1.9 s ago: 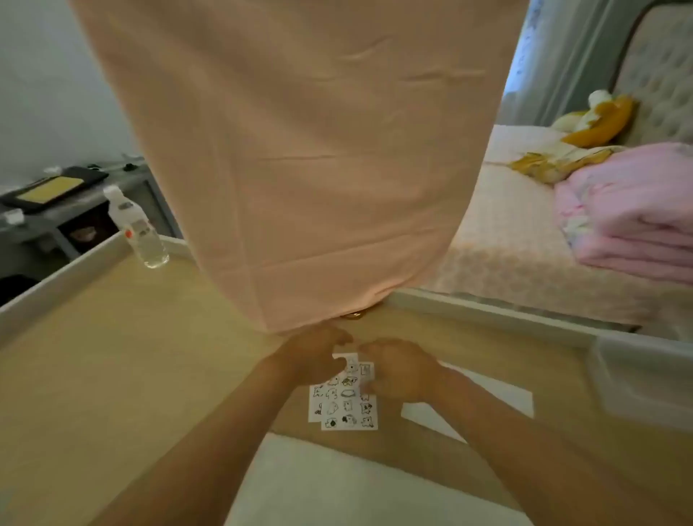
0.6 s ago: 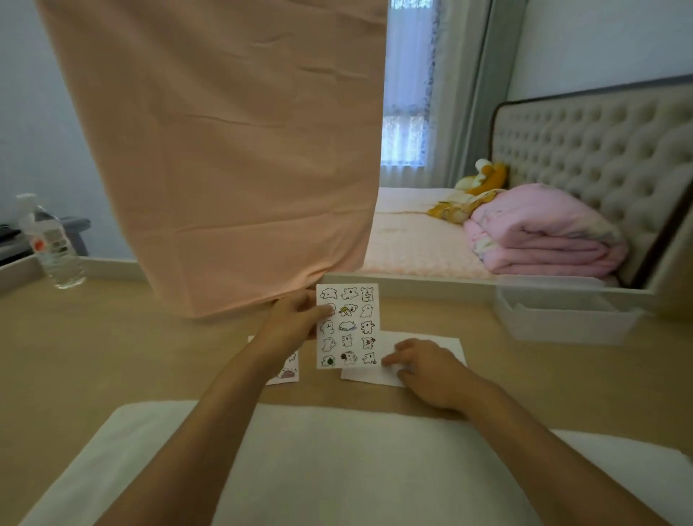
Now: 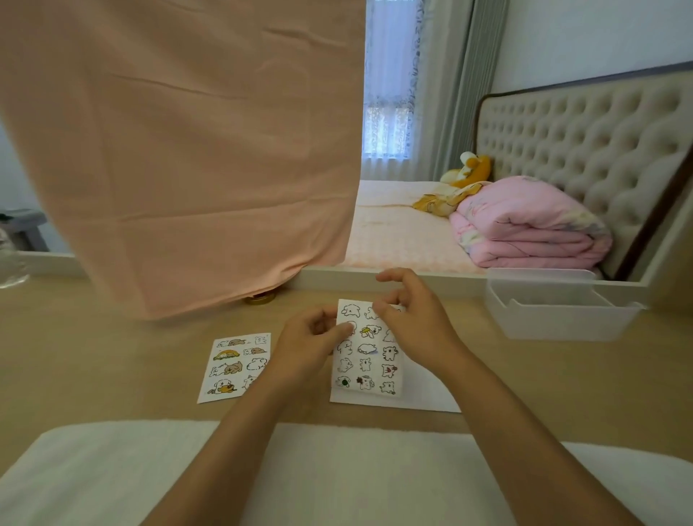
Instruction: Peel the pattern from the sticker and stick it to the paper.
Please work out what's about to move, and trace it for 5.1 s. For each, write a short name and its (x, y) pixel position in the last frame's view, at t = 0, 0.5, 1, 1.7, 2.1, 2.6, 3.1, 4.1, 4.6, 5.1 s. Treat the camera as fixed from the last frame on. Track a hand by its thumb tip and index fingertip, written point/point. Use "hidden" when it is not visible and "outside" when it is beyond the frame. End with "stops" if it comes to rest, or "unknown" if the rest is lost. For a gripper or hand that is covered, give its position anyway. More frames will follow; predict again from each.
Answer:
sticker sheet with white cartoon animals: (368, 349) (367, 348) (353, 343) (345, 352) (349, 355) (360, 358) (354, 363) (345, 342) (345, 342) (347, 334)
small white cartoon sticker: (350, 311) hidden hidden hidden hidden (341, 325) (344, 330) (335, 314) (339, 316) (344, 317)
small white cartoon sticker: (370, 312) hidden hidden hidden hidden hidden hidden hidden hidden (344, 305)
left hand: (350, 324)/(353, 313) (349, 318)/(354, 315) (347, 319)/(354, 314) (341, 322)/(350, 317) (332, 309)/(341, 316) (334, 307)/(344, 315) (340, 321)/(342, 321) (333, 315)/(339, 314) (325, 317)/(328, 309) (317, 322)/(332, 317)
right hand: (376, 300)/(376, 278) (354, 313)/(346, 302) (350, 313)/(346, 303) (348, 307)/(340, 308) (342, 313)/(334, 305) (340, 308)/(335, 303) (345, 311)/(343, 314) (337, 311)/(337, 313) (342, 314)/(339, 320) (349, 316)/(344, 324)

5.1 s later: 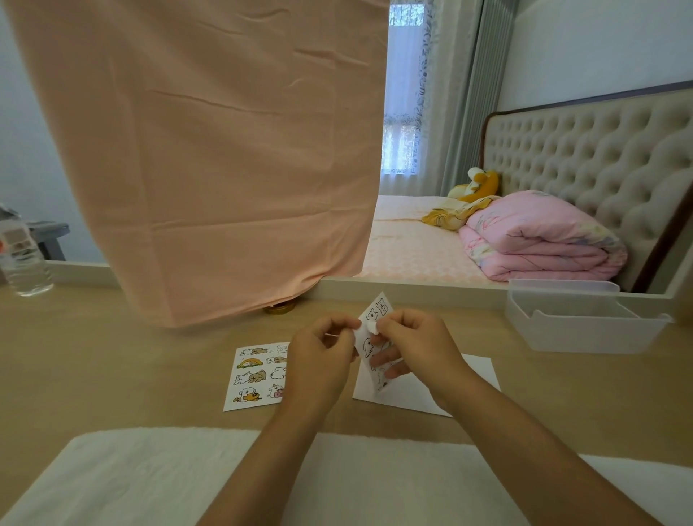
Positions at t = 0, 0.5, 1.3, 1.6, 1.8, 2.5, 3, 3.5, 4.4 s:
sticker sheet with white cartoon animals: (375, 343) (358, 347) (335, 410) stops
small white cartoon sticker: (372, 325) (378, 322) (364, 343) (369, 352) (375, 351) (387, 348) (376, 357) hidden hidden
small white cartoon sticker: (372, 312) (343, 318) hidden hidden hidden hidden hidden hidden hidden
left hand: (346, 330)/(361, 324) (311, 327)/(328, 324) (359, 340)/(368, 351) (359, 343)/(369, 361) (353, 334)/(368, 344) (382, 375)/(376, 341) (385, 378)/(374, 346) (384, 378)/(383, 350) (391, 377)/(382, 358)
right hand: (377, 324)/(372, 332) (377, 317)/(375, 319) (361, 353)/(366, 338) (375, 347)/(371, 343) (384, 342)/(382, 346) (389, 345)/(402, 357) (381, 357)/(401, 355) (378, 352)/(397, 350) (394, 365)/(379, 349)

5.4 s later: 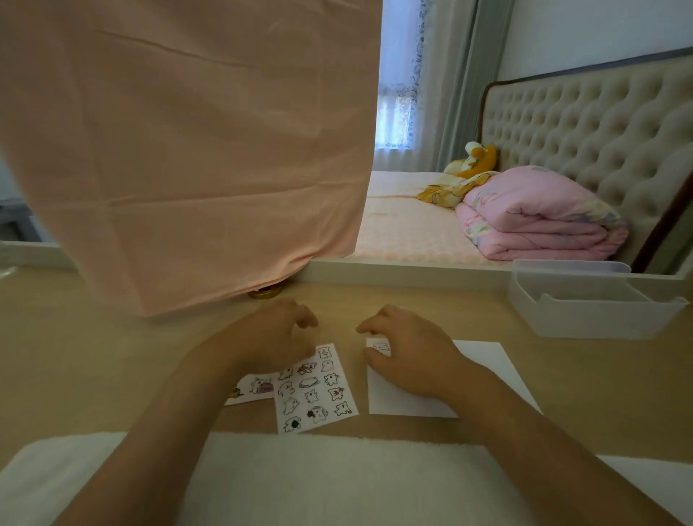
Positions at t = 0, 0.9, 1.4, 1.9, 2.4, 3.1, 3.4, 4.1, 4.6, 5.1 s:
sticker sheet with white cartoon animals: (312, 388) (339, 353) (352, 336) (357, 343) (363, 344) (382, 342) (384, 325) (379, 328) (368, 318) (371, 323)
small white cartoon sticker: hidden (330, 314) (360, 299) hidden hidden (375, 305) hidden hidden hidden hidden
left hand: (319, 346)/(323, 319) (334, 329)/(331, 314) (345, 297)/(358, 303) (365, 310)/(369, 308) (367, 313)/(373, 308) (360, 305)/(365, 312) (369, 307)/(379, 305) (370, 317)/(379, 306) (364, 305)/(369, 304) (359, 296)/(373, 307)
right hand: (362, 343)/(354, 323) (351, 321)/(351, 291) (366, 306)/(365, 292) (369, 306)/(363, 292) (375, 302)/(368, 303) (378, 295)/(371, 275) (375, 298)/(371, 292) (373, 303)/(370, 296) (370, 301)/(365, 294) (370, 301)/(363, 295)

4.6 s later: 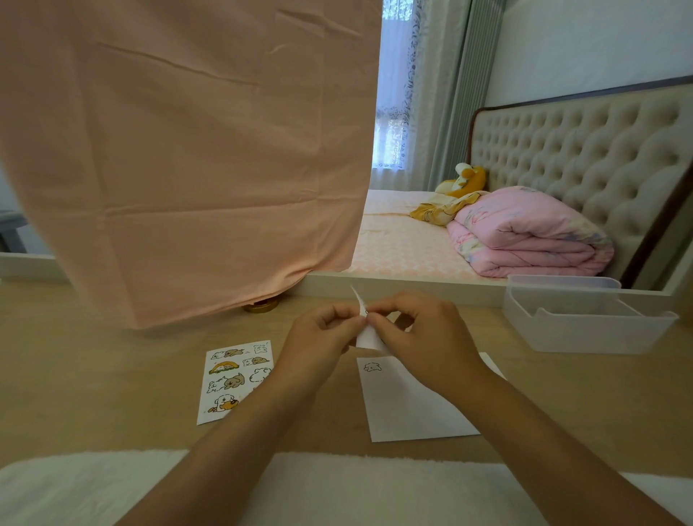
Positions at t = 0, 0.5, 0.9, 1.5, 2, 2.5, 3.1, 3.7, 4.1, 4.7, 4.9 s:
sticker sheet with white cartoon animals: (370, 330) (374, 335) (375, 336) (375, 341) (370, 328) (373, 332) (364, 309) (359, 311) (361, 320) stops
left hand: (365, 317)/(370, 317) (359, 309)/(374, 320) (359, 309)/(376, 316) (362, 312)/(376, 321) (357, 308)/(370, 312) (357, 309)/(370, 308) (356, 305)/(370, 314) (356, 308)/(358, 324) (351, 305)/(363, 316) (360, 315)/(366, 327) (354, 311)/(366, 321)

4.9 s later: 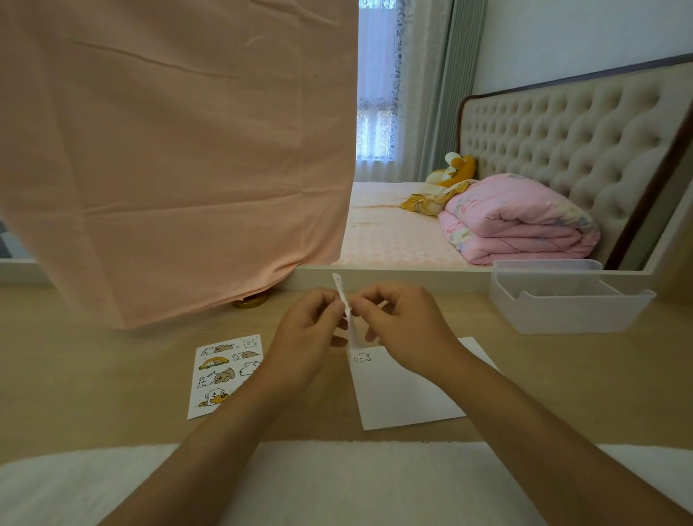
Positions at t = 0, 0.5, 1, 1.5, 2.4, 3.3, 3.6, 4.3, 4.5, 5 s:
sticker sheet with white cartoon animals: (348, 312) (353, 310) (353, 315) (354, 315) (355, 320) (359, 320) (356, 320) (358, 350) (355, 350) (344, 342)
left hand: (339, 301)/(351, 311) (342, 299)/(354, 301) (346, 300)/(357, 302) (348, 298)/(358, 300) (340, 300)/(349, 307) (352, 297)/(358, 303) (345, 298)/(353, 301) (339, 300)/(345, 312) (334, 298)/(340, 309) (359, 328)/(349, 281)
right hand: (355, 297)/(349, 305) (353, 296)/(348, 290) (354, 298)/(347, 292) (356, 296)/(349, 295) (362, 289)/(357, 301) (357, 293)/(354, 301) (358, 298)/(350, 288) (349, 319)/(348, 317) (349, 318)/(348, 314) (362, 304)/(361, 304)

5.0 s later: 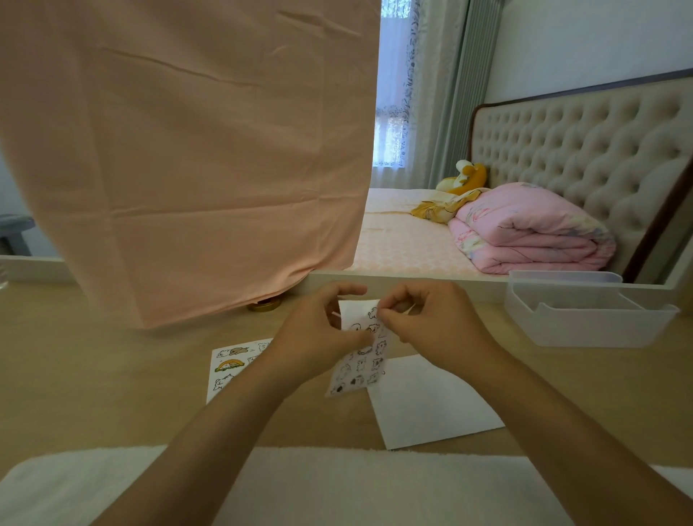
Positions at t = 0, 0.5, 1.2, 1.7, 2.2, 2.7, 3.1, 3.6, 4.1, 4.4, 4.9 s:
sticker sheet with white cartoon animals: (362, 349) (349, 310) (344, 369) (311, 347) stops
white sheet of paper: (433, 398) (433, 398) (433, 398) (429, 403) (424, 412) stops
small white cartoon sticker: (375, 313) (374, 315) (386, 355) (390, 366) stops
left hand: (377, 335)/(367, 288) (345, 314)/(351, 282) (351, 339)/(356, 318) (384, 389)/(376, 352) (385, 388)/(377, 351) (385, 388)/(377, 351) (381, 384)/(389, 350) (384, 385)/(388, 359) (387, 387)/(395, 351) (394, 392)/(400, 365) (397, 392)/(392, 369)
right hand: (380, 311)/(380, 311) (379, 315)/(381, 311) (395, 350)/(396, 359) (392, 359)/(395, 366) (386, 360)/(392, 368) (388, 362)/(393, 366) (385, 359)/(398, 338) (407, 374)/(383, 360) (408, 373)/(389, 361) (409, 376)/(393, 355) (413, 376)/(395, 362)

